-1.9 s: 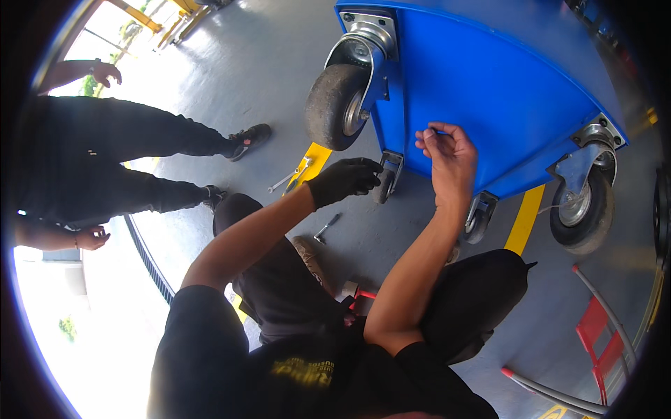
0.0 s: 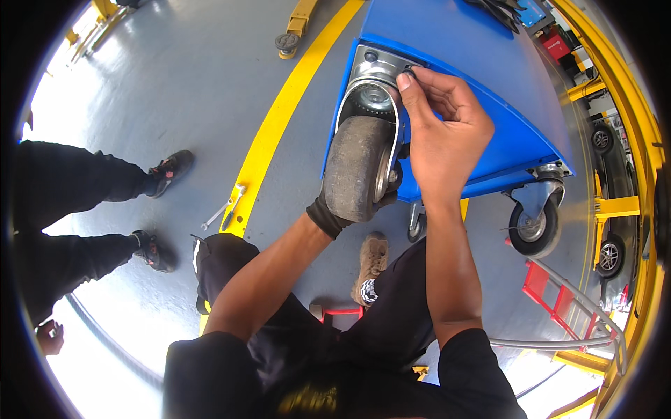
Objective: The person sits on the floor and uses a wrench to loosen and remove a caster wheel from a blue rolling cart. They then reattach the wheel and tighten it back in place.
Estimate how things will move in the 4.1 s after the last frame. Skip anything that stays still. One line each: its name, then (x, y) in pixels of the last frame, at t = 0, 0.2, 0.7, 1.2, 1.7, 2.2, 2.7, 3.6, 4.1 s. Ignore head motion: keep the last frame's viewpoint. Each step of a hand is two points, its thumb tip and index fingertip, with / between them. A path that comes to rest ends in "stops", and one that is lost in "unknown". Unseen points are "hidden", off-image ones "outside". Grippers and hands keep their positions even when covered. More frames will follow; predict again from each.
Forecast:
left hand: (375, 145)/(388, 134) (377, 144)/(388, 133) (381, 148)/(382, 132) (391, 155)/(388, 135) (387, 157)/(394, 154) (388, 160)/(392, 152) (385, 153)/(401, 151) (380, 144)/(398, 148) (378, 147)/(397, 143)
right hand: (404, 82)/(414, 74) (408, 80)/(415, 74) (411, 85)/(417, 77) (410, 77)/(420, 72) (421, 86)/(421, 74) stops

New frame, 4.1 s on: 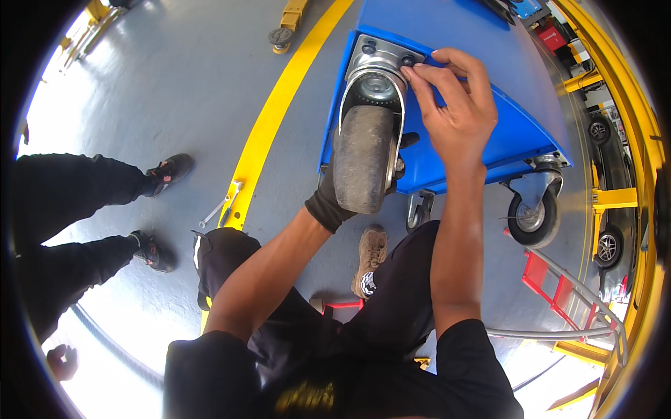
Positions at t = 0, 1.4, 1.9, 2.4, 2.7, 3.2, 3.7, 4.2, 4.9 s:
large swivel caster wheel: (367, 144) (321, 163) (298, 152) (304, 96) (267, 90) (253, 84) (327, 116) (326, 115) (349, 138)
small black bolt: (407, 61) hidden hidden hidden hidden hidden hidden hidden (387, 63)
left hand: (374, 136)/(393, 132) (375, 125)/(397, 118) (364, 122)/(395, 117) (330, 102)/(346, 97) (288, 114)/(293, 117) (278, 105)/(283, 107) (336, 109)/(360, 109) (355, 140)/(355, 107) (306, 149)/(311, 138)

